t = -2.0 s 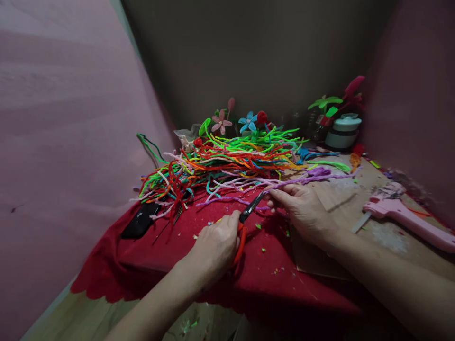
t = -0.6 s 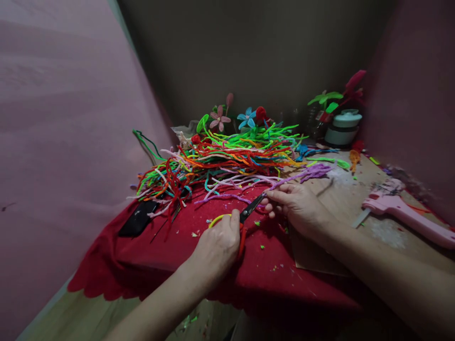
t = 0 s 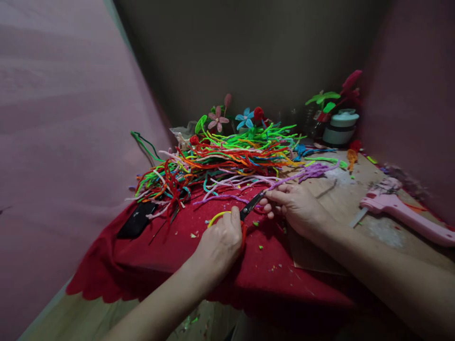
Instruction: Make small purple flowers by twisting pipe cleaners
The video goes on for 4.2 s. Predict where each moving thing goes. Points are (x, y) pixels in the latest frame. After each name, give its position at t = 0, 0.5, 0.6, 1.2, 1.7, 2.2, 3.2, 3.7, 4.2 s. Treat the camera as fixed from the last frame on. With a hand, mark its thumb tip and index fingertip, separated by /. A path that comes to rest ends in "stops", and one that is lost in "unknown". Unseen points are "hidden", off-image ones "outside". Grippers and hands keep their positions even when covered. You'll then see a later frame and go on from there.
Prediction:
scissors with yellow and red handles: (242, 216) (245, 215) (245, 215) (202, 216) (197, 208) stops
short purple pipe cleaner: (284, 181) (286, 180) (287, 180) (283, 178) (289, 179) (283, 163) (266, 172) (265, 197) (265, 191)
left hand: (228, 227)/(236, 211) (233, 224)/(238, 210) (234, 225)/(238, 211) (202, 218)/(207, 212) (262, 195)/(269, 189) (240, 178)/(240, 186) (237, 155)/(240, 156) (271, 171)/(272, 174) (268, 170)/(265, 171)
right hand: (263, 193)/(265, 197) (265, 192)/(266, 196) (264, 192)/(265, 197) (265, 192)/(265, 200) (266, 192)/(269, 196) (304, 147)/(299, 154) (297, 153)/(289, 153) (274, 173)/(270, 183) (268, 184)/(268, 187)

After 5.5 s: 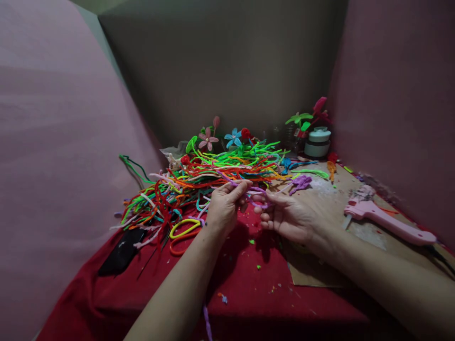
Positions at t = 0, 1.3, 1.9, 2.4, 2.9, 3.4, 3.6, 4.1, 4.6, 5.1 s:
short purple pipe cleaner: (255, 194) (253, 193) (252, 190) (251, 194) (253, 193) (255, 194) (255, 191) (262, 197) (253, 204) (254, 197)
left hand: (250, 184)/(251, 183) (255, 189)/(251, 196) (261, 194)/(253, 204) (258, 191)/(250, 198) (259, 190)/(249, 198) (260, 190)/(252, 198) (262, 191)/(254, 200) (259, 203)/(260, 208) (258, 209)/(251, 216) (260, 200)/(260, 201)
right hand: (266, 193)/(257, 196) (259, 206)/(258, 203) (256, 206)/(259, 215) (255, 206)/(259, 216) (255, 204)/(257, 213) (257, 202)/(257, 209) (258, 201)/(259, 207) (263, 210)/(268, 216) (263, 213)/(260, 218) (261, 200)/(266, 211)

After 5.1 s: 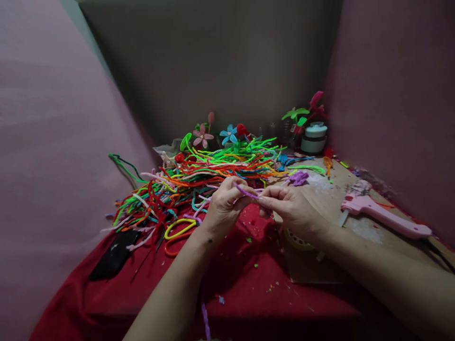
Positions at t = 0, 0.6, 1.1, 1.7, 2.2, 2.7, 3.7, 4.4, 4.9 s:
short purple pipe cleaner: (250, 195) (257, 190) (257, 204) (254, 201) (254, 198) (256, 206) (255, 204) (256, 205) (260, 199)
left hand: (257, 198)/(257, 199) (255, 198)/(253, 204) (255, 200)/(253, 202) (250, 193)/(246, 195) (252, 194)/(251, 202) (252, 192)/(249, 199) (253, 200)/(253, 205) (258, 197)/(251, 207) (258, 192)/(254, 198)
right hand: (257, 198)/(263, 209) (259, 203)/(259, 214) (261, 197)/(256, 200) (255, 205)/(259, 212) (256, 203)/(261, 210) (254, 208)/(254, 210) (253, 208)/(262, 219) (252, 211)/(262, 223) (256, 203)/(258, 204)

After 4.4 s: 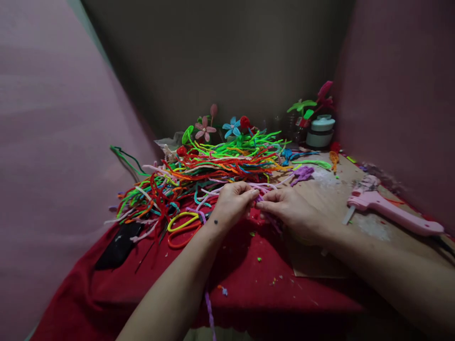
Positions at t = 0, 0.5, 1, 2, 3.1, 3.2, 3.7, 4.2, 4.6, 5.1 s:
short purple pipe cleaner: (259, 199) (264, 192) (268, 186) (267, 196) (272, 190) (272, 191) (267, 188) stops
left hand: (262, 191)/(255, 201) (262, 186)/(258, 192) (272, 198)/(264, 207) (272, 204)/(269, 203) (270, 195)/(272, 194) (268, 197)/(271, 197) (264, 203)/(270, 203) (263, 206)/(267, 205) (269, 199)/(263, 192) (270, 200)/(261, 191)
right hand: (256, 205)/(265, 217) (260, 197)/(262, 198) (263, 193)/(264, 190) (263, 190)/(264, 195) (267, 187)/(275, 194) (266, 188)/(274, 193) (265, 193)/(271, 199) (264, 194)/(266, 197) (262, 193)/(264, 198) (262, 194)/(262, 196)

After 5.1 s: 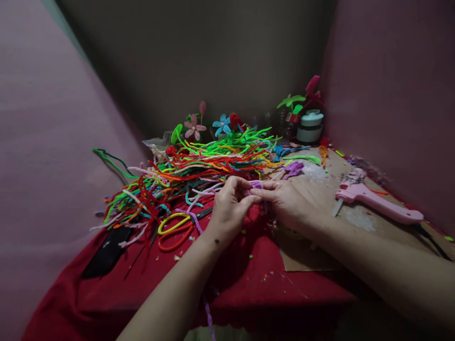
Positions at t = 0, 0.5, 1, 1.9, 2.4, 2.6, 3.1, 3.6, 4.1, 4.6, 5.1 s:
left hand: (260, 197)/(250, 189) (265, 200)/(260, 193) (260, 206)/(259, 180) (263, 195)/(256, 195) (254, 190)/(251, 192) (250, 189)/(249, 190) (251, 194)/(253, 191) (253, 195)/(255, 190) (255, 193)/(255, 191) (257, 200)/(256, 202) (259, 204)/(253, 205)
right hand: (250, 192)/(251, 194) (253, 187)/(253, 190) (256, 184)/(258, 185) (255, 184)/(257, 187) (252, 188)/(255, 190) (251, 196)/(257, 198) (255, 182)/(260, 186) (251, 190)/(256, 197) (250, 190)/(258, 194) (254, 182)/(261, 190) (253, 183)/(259, 191)

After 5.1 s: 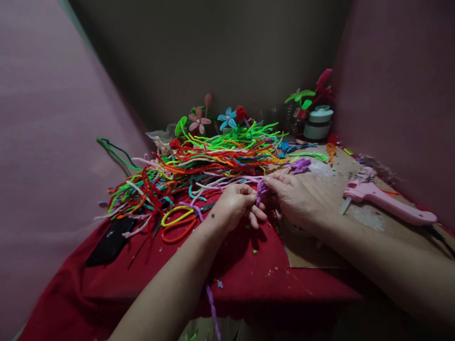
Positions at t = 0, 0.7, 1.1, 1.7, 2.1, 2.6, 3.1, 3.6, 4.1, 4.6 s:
short purple pipe cleaner: (261, 189) (262, 187) (264, 187) (258, 182) (255, 193) (255, 188) (255, 186) (253, 185) (255, 195) (254, 198)
left hand: (265, 200)/(259, 200) (266, 197)/(261, 200) (267, 198)/(260, 202) (258, 182)/(255, 178) (258, 185)/(257, 190) (255, 183)/(252, 189) (261, 187)/(256, 193) (262, 186)/(251, 193) (257, 191)/(253, 197) (255, 196)/(253, 200)
right hand: (260, 178)/(265, 186) (261, 179)/(266, 184) (264, 179)/(269, 183) (255, 189)/(260, 196) (254, 198)/(264, 206) (254, 192)/(264, 206) (259, 197)/(256, 208) (257, 198)/(257, 206) (256, 203)/(257, 208) (255, 204)/(257, 211)

